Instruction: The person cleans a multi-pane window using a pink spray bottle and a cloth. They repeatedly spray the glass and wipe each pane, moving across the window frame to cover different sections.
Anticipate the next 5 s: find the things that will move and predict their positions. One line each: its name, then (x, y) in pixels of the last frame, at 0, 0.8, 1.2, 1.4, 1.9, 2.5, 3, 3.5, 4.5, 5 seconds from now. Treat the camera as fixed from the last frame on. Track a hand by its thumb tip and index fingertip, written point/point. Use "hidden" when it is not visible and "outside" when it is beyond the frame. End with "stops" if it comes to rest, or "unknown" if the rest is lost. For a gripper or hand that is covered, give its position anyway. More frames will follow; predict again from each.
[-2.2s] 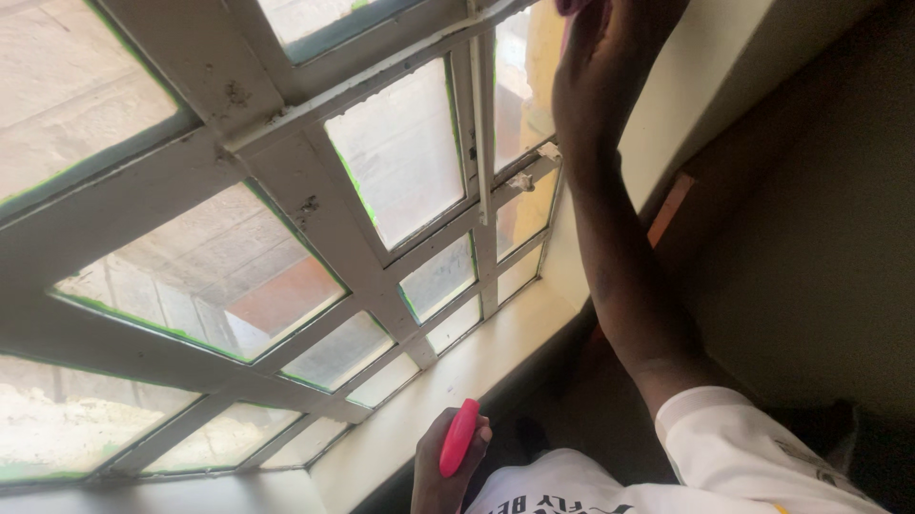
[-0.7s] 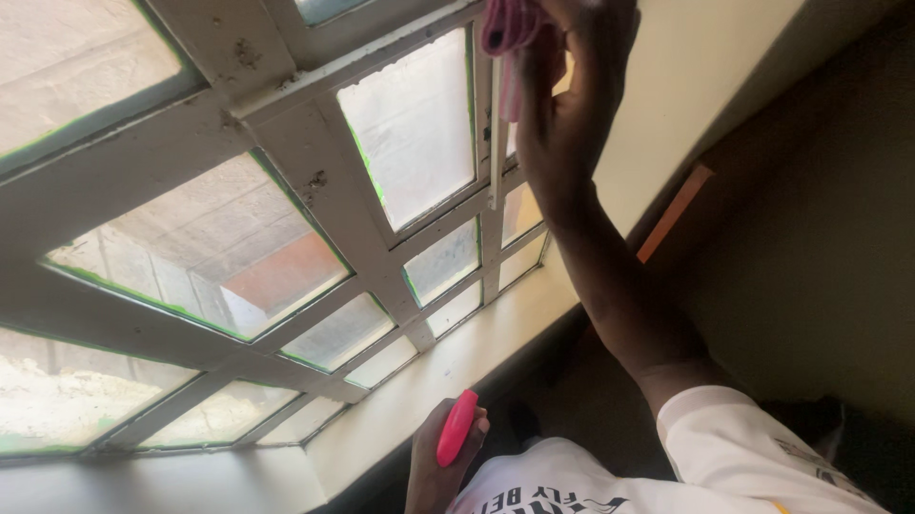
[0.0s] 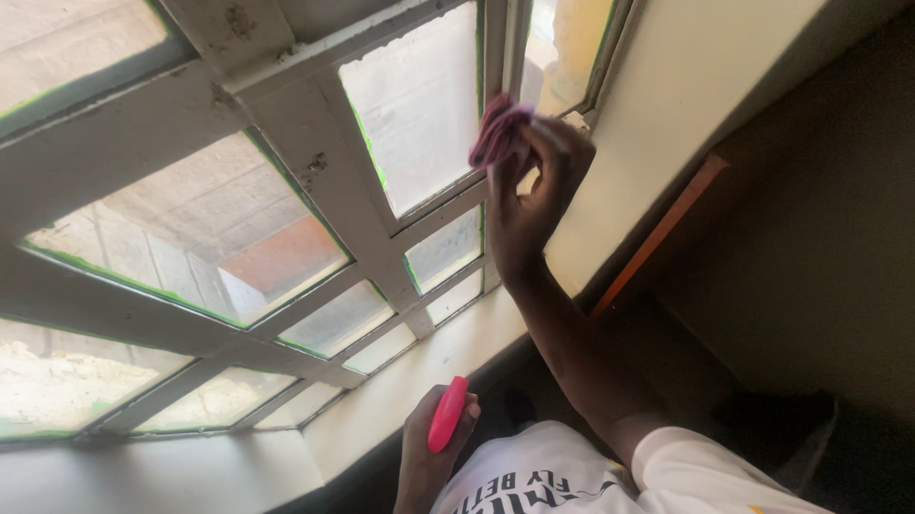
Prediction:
pink spray bottle: (448, 415) (453, 415) (457, 423) (457, 426) (450, 430) (458, 424) (462, 417) (468, 414) (457, 416) (459, 413)
pink-purple cloth: (497, 131) (494, 156) (488, 215) (486, 200) (507, 209) (545, 187) (571, 183) (612, 176) (593, 165) (593, 164)
left hand: (476, 407)/(467, 399) (481, 407)/(473, 399) (483, 414)/(473, 401) (484, 419)/(473, 407) (475, 414)/(465, 404) (486, 417)/(476, 403) (491, 415)/(480, 400) (495, 407)/(484, 394) (481, 412)/(472, 397) (485, 412)/(475, 398)
right hand: (503, 140)/(524, 112) (492, 177)/(515, 158) (485, 222)/(498, 208) (487, 221)/(506, 202) (503, 208)/(518, 193) (548, 184)/(556, 160) (568, 157)/(568, 173) (618, 158)/(592, 163) (574, 146)/(580, 147) (608, 139)/(617, 117)

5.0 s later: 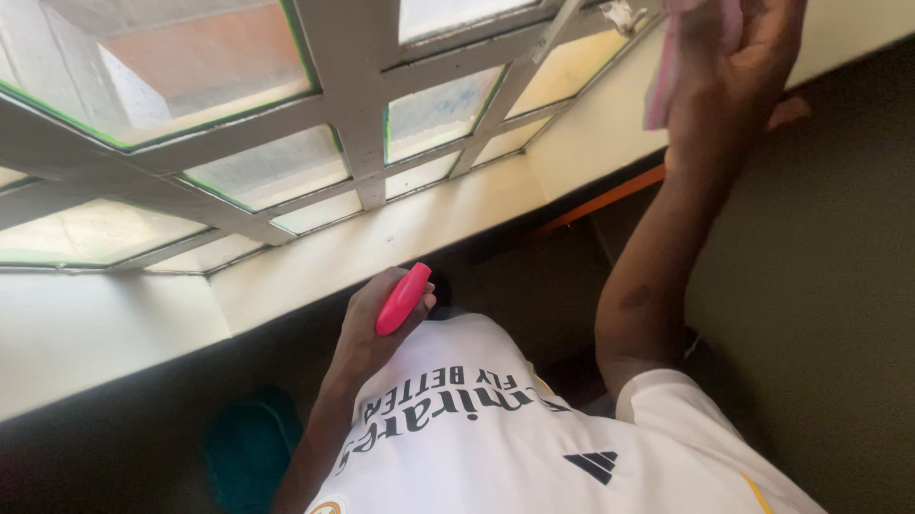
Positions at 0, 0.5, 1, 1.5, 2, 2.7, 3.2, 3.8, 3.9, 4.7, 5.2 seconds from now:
pink spray bottle: (403, 300) (404, 305) (395, 301) (402, 303) (400, 302) (378, 292) (376, 265) (370, 253) stops
pink-purple cloth: (672, 46) (657, 14) outside outside outside (698, 81) (584, 52) (616, 36) (608, 34) (542, 57) (500, 103)
left hand: (432, 306)/(423, 288) (432, 307)/(423, 289) (425, 304)/(417, 284) (430, 306)/(422, 287) (430, 307)/(423, 290) (409, 282)/(402, 269) (405, 249)/(396, 241) (396, 234)/(387, 226) stops
right hand: (713, 12)/outside (699, 9)/(662, 5) outside (631, 2)/outside outside/(606, 3) (624, 73)/(659, 41) (617, 40)/(655, 22) (645, 28)/(676, 16) (653, 40)/(694, 34) (548, 99)/(572, 79) (503, 114)/(516, 98)

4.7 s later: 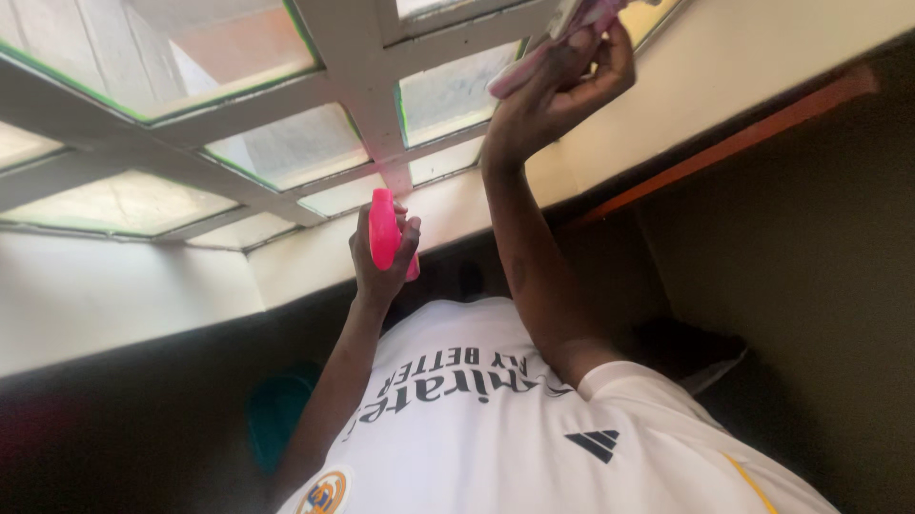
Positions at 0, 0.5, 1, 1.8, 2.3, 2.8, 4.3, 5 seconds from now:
pink-purple cloth: (560, 40) (517, 89) (511, 105) (526, 73) (506, 93) (580, 56) (593, 35) (556, 55)
right hand: (566, 84)/(593, 63) (519, 100)/(534, 83) (534, 85)/(539, 73) (534, 81)/(548, 67) (526, 75)/(529, 66) (645, 36)/(666, 28) (615, 37)/(635, 26) (576, 52)/(595, 30)

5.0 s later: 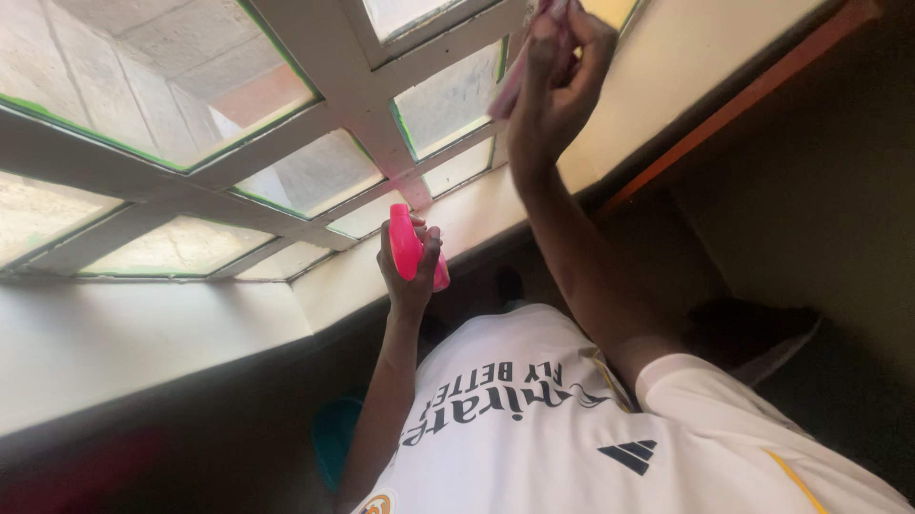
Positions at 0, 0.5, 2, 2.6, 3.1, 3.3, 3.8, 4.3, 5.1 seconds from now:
pink-purple cloth: (538, 46) (559, 21) (601, 7) (535, 50) (524, 77) (511, 76) (446, 68) (466, 62) (538, 59)
right hand: (556, 38)/(572, 13) (603, 12)/outside outside (551, 54)/(552, 41) (532, 62)/(541, 44) (511, 73)/(522, 55) (442, 76)/(459, 61) (463, 85)/(478, 57) (559, 64)/(561, 42)

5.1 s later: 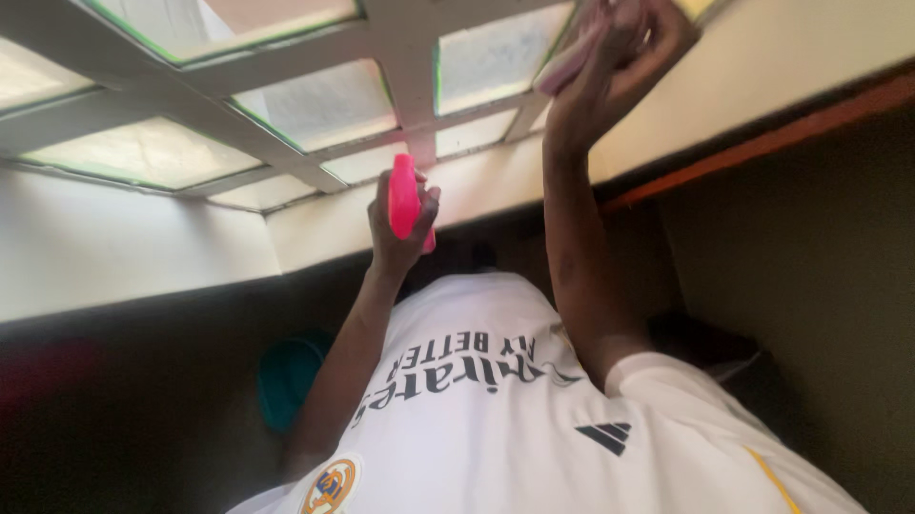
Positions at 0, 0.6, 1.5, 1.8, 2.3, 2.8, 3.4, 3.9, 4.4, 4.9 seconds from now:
pink spray bottle: (405, 200) (398, 205) (385, 203) (391, 204) (383, 201) (378, 202) (377, 198) (377, 204) stops
pink-purple cloth: (586, 46) (543, 77) (530, 96) (523, 113) (526, 82) (517, 88) (518, 117) (514, 144) (503, 148) (540, 134)
left hand: (436, 201)/(418, 186) (430, 195)/(412, 186) (412, 190)/(391, 183) (415, 189)/(394, 180) (408, 189)/(391, 178) (407, 189)/(388, 178) (405, 185)/(384, 174) (404, 191)/(383, 180) stops
right hand: (608, 56)/(614, 34) (562, 70)/(576, 68) (544, 98)/(561, 78) (534, 106)/(547, 88) (550, 80)/(572, 62) (525, 86)/(534, 74) (523, 101)/(529, 95) (512, 130)/(521, 125) (518, 131)/(532, 124) (568, 110)/(574, 102)

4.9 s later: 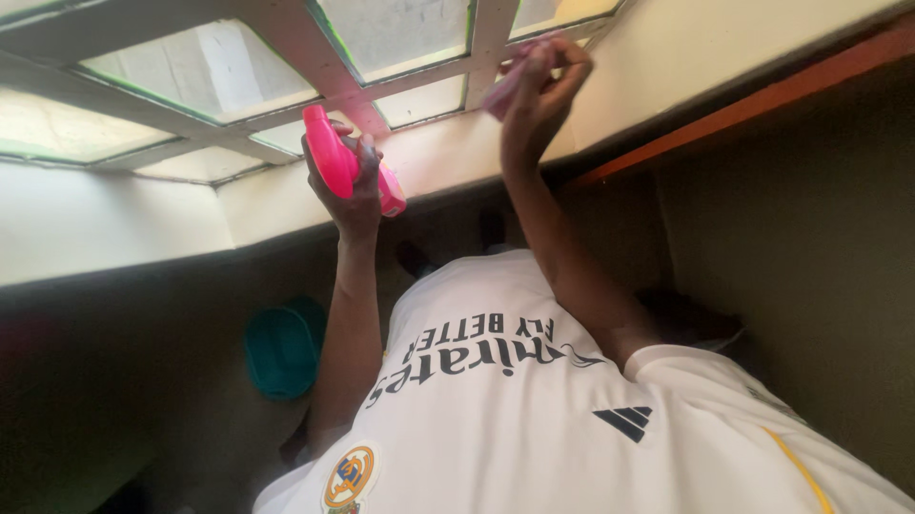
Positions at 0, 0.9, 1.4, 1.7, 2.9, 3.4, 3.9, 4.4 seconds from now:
pink-purple cloth: (518, 77) (509, 80) (502, 81) (520, 76) (461, 92) (452, 85) (427, 95) (484, 75)
right hand: (547, 50)/(554, 42) (545, 58)/(552, 51) (538, 57)/(545, 53) (547, 62)/(551, 59) (448, 81)/(457, 81) (438, 76)/(447, 67) (419, 85)/(426, 81) (480, 73)/(489, 69)

